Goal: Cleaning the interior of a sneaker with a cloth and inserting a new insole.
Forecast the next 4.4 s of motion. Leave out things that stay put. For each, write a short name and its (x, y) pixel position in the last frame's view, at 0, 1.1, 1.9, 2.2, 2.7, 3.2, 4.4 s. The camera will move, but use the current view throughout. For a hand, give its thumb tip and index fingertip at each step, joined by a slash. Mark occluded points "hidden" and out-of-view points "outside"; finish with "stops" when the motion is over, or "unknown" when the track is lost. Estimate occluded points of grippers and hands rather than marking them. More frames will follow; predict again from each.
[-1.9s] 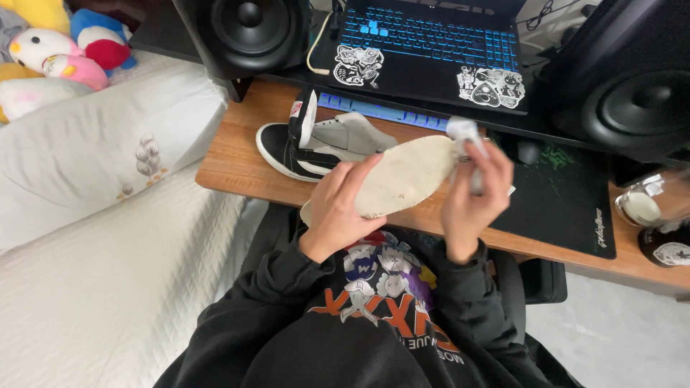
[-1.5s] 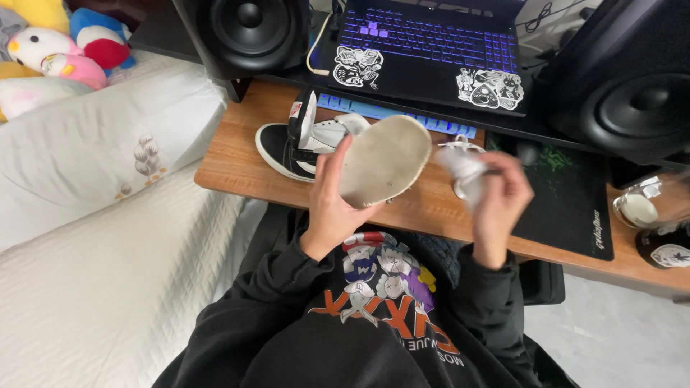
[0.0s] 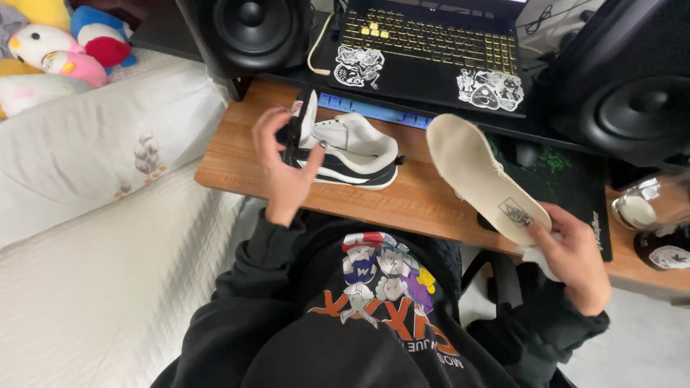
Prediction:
beige insole: (485, 179) (472, 184) stops
white cleaning cloth: (538, 260) (384, 179) (366, 159) (366, 154) hidden hidden hidden
left hand: (314, 148)/(290, 115) (327, 167)/(306, 137) (329, 170)/(318, 133) (328, 170)/(318, 130) (331, 173)/(320, 134) (326, 167)/(313, 133) (331, 168)/(305, 141)
right hand: (532, 225)/(526, 207) (392, 209)/(406, 206) (379, 171)/(377, 169) (380, 179)/(364, 177) (343, 171)/(333, 177) (341, 163)/(338, 168) (341, 166)/(336, 169)

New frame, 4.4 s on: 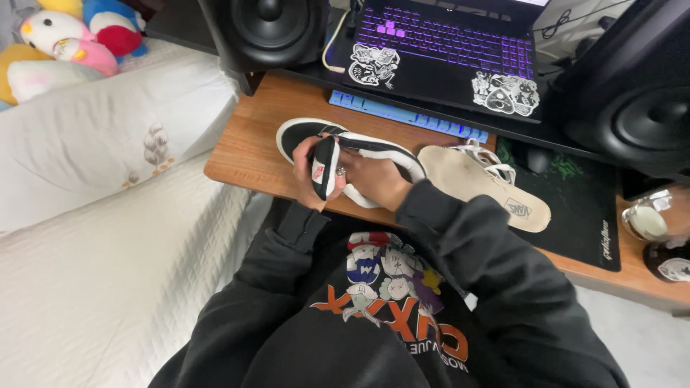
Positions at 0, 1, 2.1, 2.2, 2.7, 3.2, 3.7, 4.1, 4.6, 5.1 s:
right hand: (353, 165)/(347, 168) (337, 171)/(334, 168) (364, 177)/(358, 181) (355, 176)/(349, 175) (353, 164)/(346, 165) (379, 171)/(380, 181) (333, 175)/(322, 165) (347, 181)/(344, 183) (385, 185)/(386, 187) (338, 184)/(325, 175)

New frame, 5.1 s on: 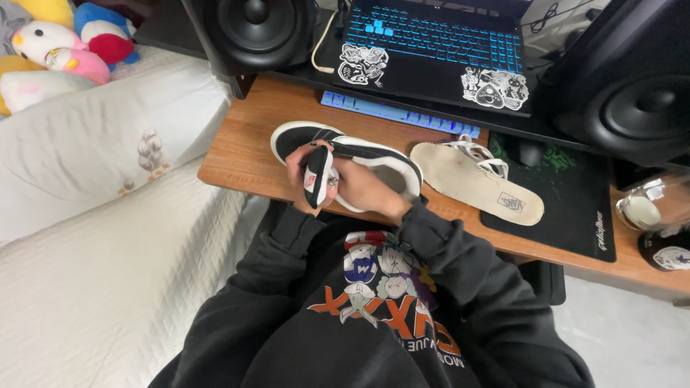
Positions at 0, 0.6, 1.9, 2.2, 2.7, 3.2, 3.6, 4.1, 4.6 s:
white cleaning cloth: hidden (340, 176) hidden hidden (354, 159) hidden hidden hidden (354, 159)
left hand: (339, 177)/(315, 146) (337, 173)/(315, 145) (340, 174)/(316, 140) (338, 172)/(314, 137) (337, 167)/(312, 132) (337, 169)/(314, 137) (338, 171)/(315, 138) (341, 172)/(320, 138) (341, 161)/(320, 125)
right hand: (331, 182)/(318, 174) (340, 183)/(329, 176) (329, 147)/(328, 154) (332, 149)/(331, 149) (331, 180)/(331, 163) (332, 146)/(331, 152) (331, 155)/(332, 158) (324, 162)/(323, 161) (353, 168)/(342, 169)

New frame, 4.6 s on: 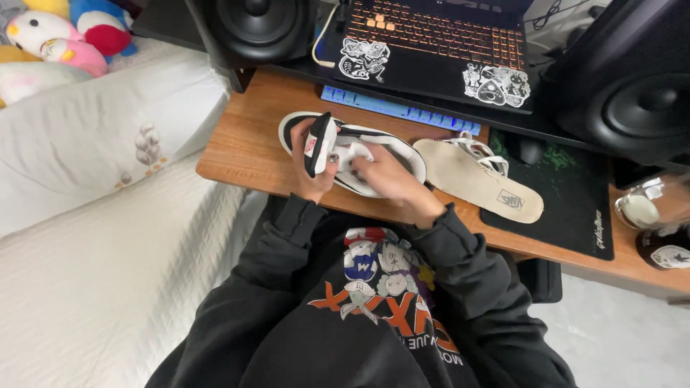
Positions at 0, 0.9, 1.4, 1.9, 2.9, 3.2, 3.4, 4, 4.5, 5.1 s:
black and white sneaker: (351, 154) (351, 155) (351, 156) (352, 154) (359, 159) (357, 162) (357, 162) (356, 160) (363, 174) (359, 177)
beige insole: (477, 180) (477, 180) (477, 180) (477, 180) (477, 180) (477, 180) (477, 180) (474, 178) (521, 182) (442, 179)
white cleaning cloth: (353, 155) (346, 148) (348, 167) (363, 151) (622, 147) (614, 185) (600, 188) (596, 197) stops
left hand: (340, 157)/(319, 120) (333, 182)/(316, 123) (336, 181)/(317, 126) (334, 170)/(316, 118) (330, 156)/(326, 117) (330, 153)/(324, 118) (332, 151)/(324, 119) (334, 154)/(324, 120) (348, 151)/(336, 126) (350, 153)/(339, 127)
right hand: (351, 164)/(340, 165) (323, 164)/(323, 154) (363, 171)/(350, 151) (371, 165)/(368, 172) (628, 155)/(643, 135) (592, 189)/(615, 187) (550, 206)/(583, 184) (490, 213)/(508, 174) (548, 237)/(559, 178) (470, 209)/(475, 160)

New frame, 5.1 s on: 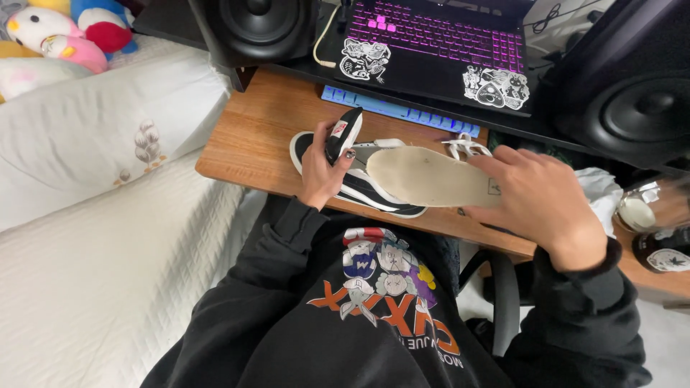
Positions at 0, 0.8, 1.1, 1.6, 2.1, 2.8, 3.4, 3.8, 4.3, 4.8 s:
beige insole: (442, 179) (395, 170) (369, 164) (376, 169) (368, 163) (382, 174) (385, 175) (384, 178) (385, 180) (383, 173)
right hand: (469, 209)/(474, 160) (421, 182)/(432, 156) (376, 183)/(382, 160) (378, 184)/(378, 156) (384, 164)/(387, 161) (410, 183)/(406, 167) (401, 186)/(419, 185) (405, 185)/(414, 186) (405, 222)/(414, 206) (412, 216)/(412, 191)

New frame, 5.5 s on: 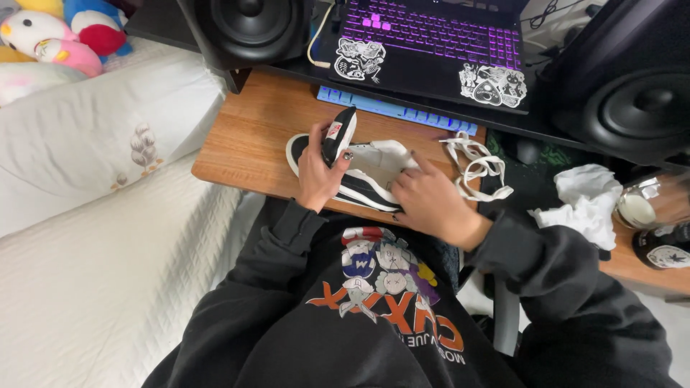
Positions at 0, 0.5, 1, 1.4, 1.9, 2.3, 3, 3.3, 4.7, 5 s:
black and white sneaker: (355, 172) (353, 171) (352, 170) (343, 165) (319, 146) (321, 145) (347, 166) (346, 177) (341, 168) (342, 167)
beige insole: (375, 174) (372, 171) (373, 171) (364, 162) (354, 145) (351, 141) (373, 143) (369, 139) hidden hidden
left hand: (352, 152)/(334, 124) (351, 151)/(333, 122) (347, 146)/(330, 120) (335, 139)/(314, 113) (305, 126)/(280, 96) (305, 129)/(278, 99) (330, 184)/(315, 129) (337, 190)/(331, 153) (333, 180)/(324, 123) (336, 176)/(327, 130)
right hand: (397, 219)/(400, 192) (383, 218)/(405, 196) (380, 216)/(403, 200) (383, 204)/(389, 183) (389, 161)/(387, 150) (480, 173)/(489, 153) (369, 198)/(379, 155) (348, 195)/(369, 175) (351, 159)/(344, 136) (354, 157)/(341, 123)

